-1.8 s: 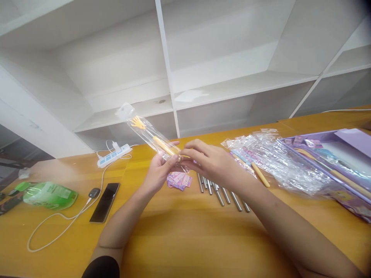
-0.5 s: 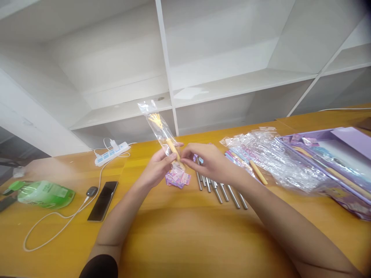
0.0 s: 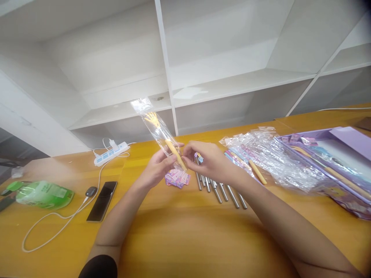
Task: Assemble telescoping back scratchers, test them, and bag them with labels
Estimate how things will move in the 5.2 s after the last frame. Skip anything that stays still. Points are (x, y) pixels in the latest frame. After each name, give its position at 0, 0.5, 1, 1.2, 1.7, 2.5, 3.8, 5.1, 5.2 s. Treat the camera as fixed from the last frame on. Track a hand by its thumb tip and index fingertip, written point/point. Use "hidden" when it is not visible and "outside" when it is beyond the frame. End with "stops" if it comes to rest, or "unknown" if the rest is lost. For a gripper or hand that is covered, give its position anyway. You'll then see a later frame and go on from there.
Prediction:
yellow back scratcher in clear bag: (163, 136) (160, 136) (157, 136) (157, 137) (157, 137) (175, 179) (183, 181) (183, 173) (182, 173)
pink label card: hidden hidden hidden hidden hidden hidden (195, 165) (178, 178) (178, 179)
left hand: (178, 156)/(183, 147) (183, 162)/(182, 144) (181, 164)/(182, 149) (180, 165)/(182, 150) (179, 164)/(183, 149) (168, 153)/(167, 149) (177, 155)/(174, 157) (173, 160)/(175, 150) (173, 160)/(175, 153)
right hand: (184, 160)/(186, 161) (178, 163)/(186, 161) (180, 160)/(187, 163) (181, 160)/(186, 165) (183, 161)/(186, 165) (191, 207)/(191, 206) (192, 167)/(192, 170) (178, 180)/(179, 186) (177, 180)/(179, 186)

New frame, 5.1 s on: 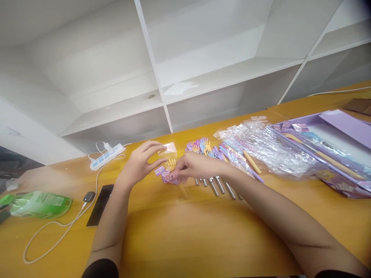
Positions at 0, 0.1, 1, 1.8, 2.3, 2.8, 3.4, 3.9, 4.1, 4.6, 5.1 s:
yellow back scratcher in clear bag: (177, 171) (176, 172) (176, 181) (179, 186) (179, 186) (179, 186) (179, 177) (174, 174) (174, 172) (172, 171) (172, 168)
pink label card: (173, 177) (172, 177) (173, 171) (169, 152) (168, 158) (169, 160) (173, 151) (173, 150) (173, 151) (173, 149) (173, 148)
left hand: (166, 159)/(167, 149) (166, 159)/(167, 152) (157, 145)/(159, 145) (161, 149)/(163, 148) (161, 149)/(163, 148) (161, 149)/(163, 148) (176, 158)/(175, 153) (173, 158)/(168, 139) (172, 159)/(173, 148) (171, 157)/(171, 147) (170, 156)/(163, 154)
right hand: (172, 179)/(174, 184) (171, 179)/(174, 185) (174, 170)/(178, 179) (175, 152)/(176, 151) (174, 156)/(171, 157) (170, 163)/(170, 154) (177, 146)/(173, 148) (181, 147)/(175, 151) (182, 148)/(173, 151) (184, 150)/(172, 155) (178, 146)/(177, 139)

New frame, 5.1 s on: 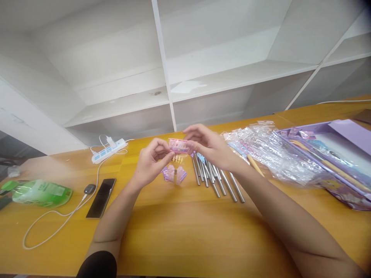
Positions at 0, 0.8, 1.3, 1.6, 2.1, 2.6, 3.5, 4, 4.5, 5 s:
yellow back scratcher in clear bag: (177, 166) (184, 163) (181, 165) (184, 165) (185, 165) (181, 162) (171, 152) (272, 148) (316, 147) (328, 160)
pink label card: (179, 145) (183, 145) (183, 146) (184, 147) (188, 152) (179, 146) (164, 124) (217, 128) (262, 131) (299, 133)
left hand: (175, 154)/(168, 151) (176, 154)/(168, 151) (176, 155)/(178, 146) (178, 157)/(182, 148) (180, 162)/(186, 159) (173, 157)/(175, 149) (149, 140)/(144, 128) (155, 143)/(156, 134) (157, 147)/(159, 148) (145, 159)/(149, 167)
right hand: (185, 143)/(184, 136) (178, 149)/(180, 155) (182, 150)/(177, 148) (179, 151)/(180, 151) (175, 157)/(178, 157) (177, 152)/(181, 148) (174, 168)/(175, 165) unknown

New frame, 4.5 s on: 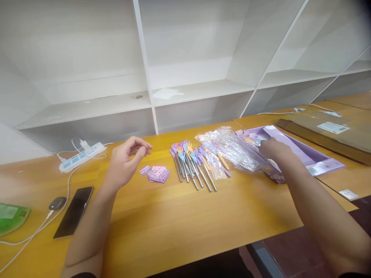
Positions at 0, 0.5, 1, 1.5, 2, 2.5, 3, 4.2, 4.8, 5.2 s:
yellow back scratcher in clear bag: (258, 144) (265, 151) stops
pink label card: (227, 130) (252, 132) stops
purple claw on telescoping metal rod: hidden hidden hidden hidden hidden (204, 155) (190, 166) (212, 126) (214, 129) (215, 130)
purple handle grip: hidden hidden hidden hidden hidden (197, 135) (172, 155) (156, 149) (156, 147) (159, 149)
left hand: (145, 148)/(147, 148) (133, 160)/(138, 167) (127, 166)/(129, 177) (133, 167)/(134, 178) (140, 164)/(140, 178) (140, 163)/(141, 176) (173, 165)/(172, 162) (152, 153)/(165, 147) (152, 152)/(162, 145) (152, 155)/(164, 149)
right hand: (253, 144)/(259, 140) (202, 159)/(206, 161) (198, 161)/(201, 158) (195, 151)/(198, 147) (193, 151)/(196, 148) (193, 142)/(199, 148) (171, 153)/(175, 156) (228, 105)/(216, 123) (230, 110)/(215, 128) (232, 111)/(216, 131)

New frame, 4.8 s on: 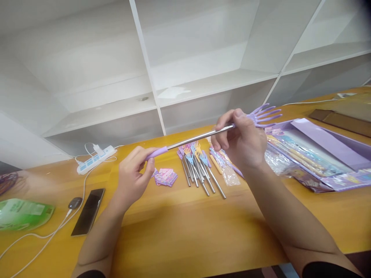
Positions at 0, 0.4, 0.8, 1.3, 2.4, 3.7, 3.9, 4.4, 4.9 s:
purple claw on telescoping metal rod: (219, 130) (221, 132) (223, 134) (222, 136) (215, 139) (205, 153) (205, 154) (203, 157) (186, 154)
purple handle grip: (155, 154) (157, 156) (159, 158) (157, 160) (157, 161) (162, 168) (164, 169) (165, 171) (143, 164)
left hand: (152, 158)/(163, 150) (152, 161)/(165, 154) (153, 164)/(166, 157) (150, 165)/(164, 157) (153, 166)/(165, 159) (160, 173)/(169, 166) (161, 173)/(170, 167) (162, 176)/(171, 170) (142, 166)/(153, 160)
right hand: (238, 107)/(220, 130) (240, 109)/(222, 133) (242, 109)/(224, 135) (254, 109)/(223, 139) (244, 116)/(218, 145) (209, 139)/(199, 164) (206, 141)/(197, 165) (204, 146)/(193, 170) (196, 150)/(175, 155)

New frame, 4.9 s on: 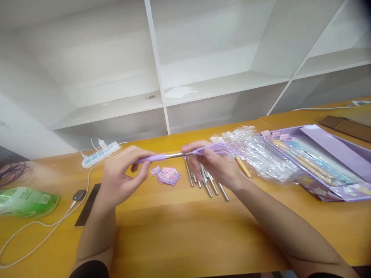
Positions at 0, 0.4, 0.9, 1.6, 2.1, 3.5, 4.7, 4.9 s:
purple claw on telescoping metal rod: (194, 152) (183, 151) (183, 154) (187, 141) (186, 126) (203, 114) (198, 129) (195, 134)
purple handle grip: (151, 159) (156, 159) (124, 164) (147, 148) (119, 138) (103, 134) (148, 144) (153, 148)
left hand: (149, 162)/(161, 157) (158, 160)/(161, 155) (165, 159)/(168, 156) (148, 149)/(150, 149) (121, 137)/(121, 137) (105, 133)/(107, 132) (148, 143)/(151, 144) (155, 147)/(158, 147)
right hand: (205, 149)/(183, 153) (190, 149)/(185, 148) (189, 152)/(182, 154) (203, 138)/(199, 142) (234, 116)/(230, 120) (288, 97)/(286, 97) (237, 117)/(234, 119) (224, 126)/(218, 129)

